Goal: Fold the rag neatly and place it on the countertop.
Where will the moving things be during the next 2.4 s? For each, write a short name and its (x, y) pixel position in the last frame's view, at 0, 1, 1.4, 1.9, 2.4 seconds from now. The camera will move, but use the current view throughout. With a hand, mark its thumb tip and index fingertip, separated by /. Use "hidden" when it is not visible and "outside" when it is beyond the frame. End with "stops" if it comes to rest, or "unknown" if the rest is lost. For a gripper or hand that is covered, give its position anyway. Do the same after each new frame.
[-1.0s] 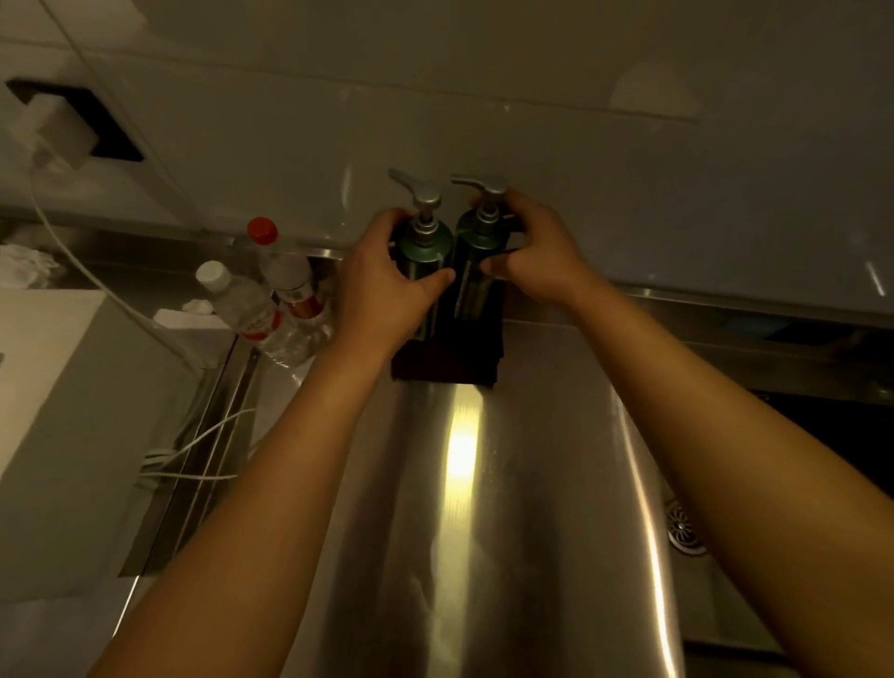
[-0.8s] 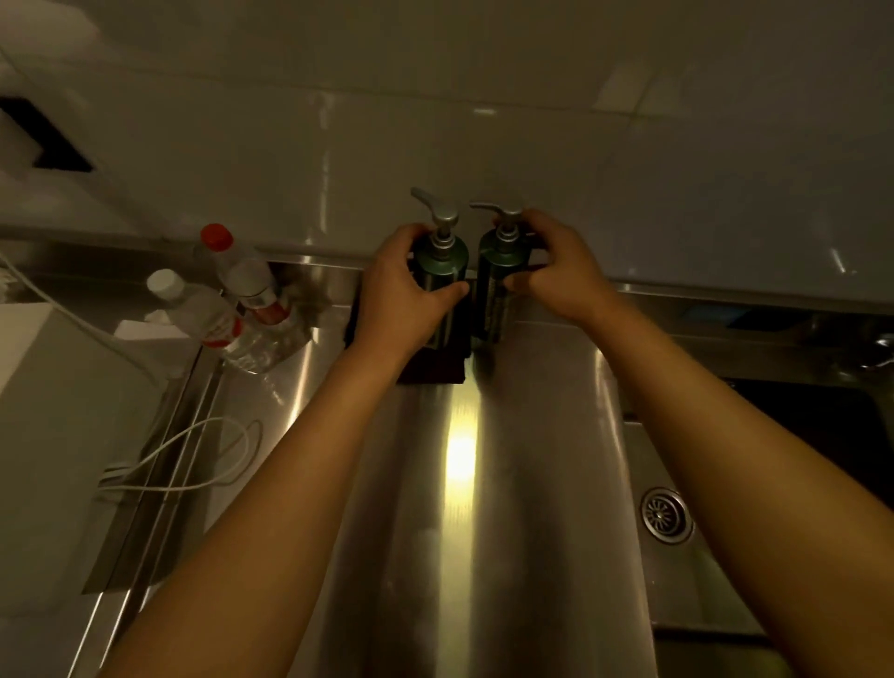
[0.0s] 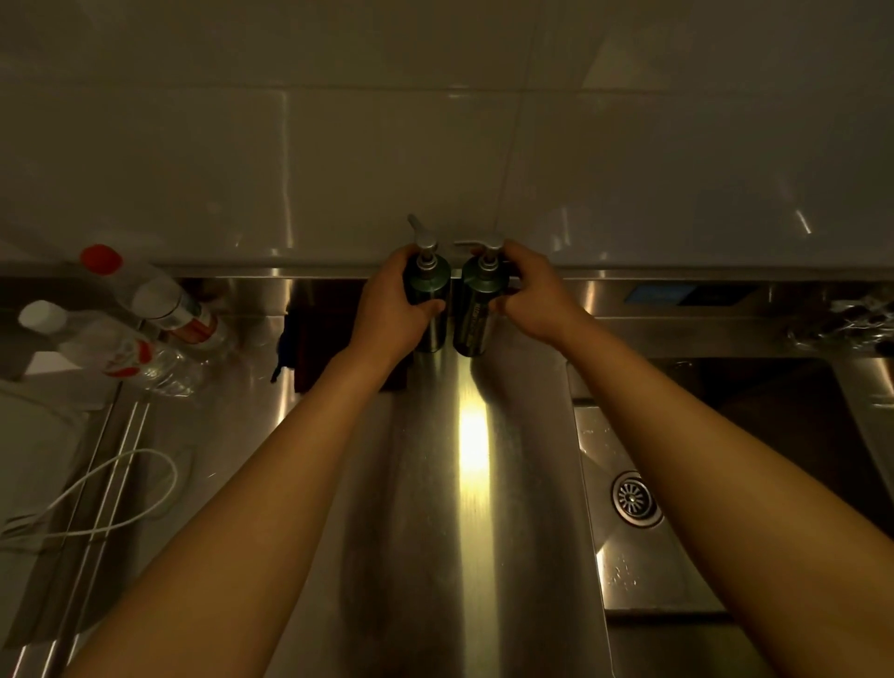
dark green pump bottle: (481, 294) (467, 288) stops
right hand: (492, 304)/(485, 260) (448, 304)/(488, 261) (456, 309)/(472, 260) stops

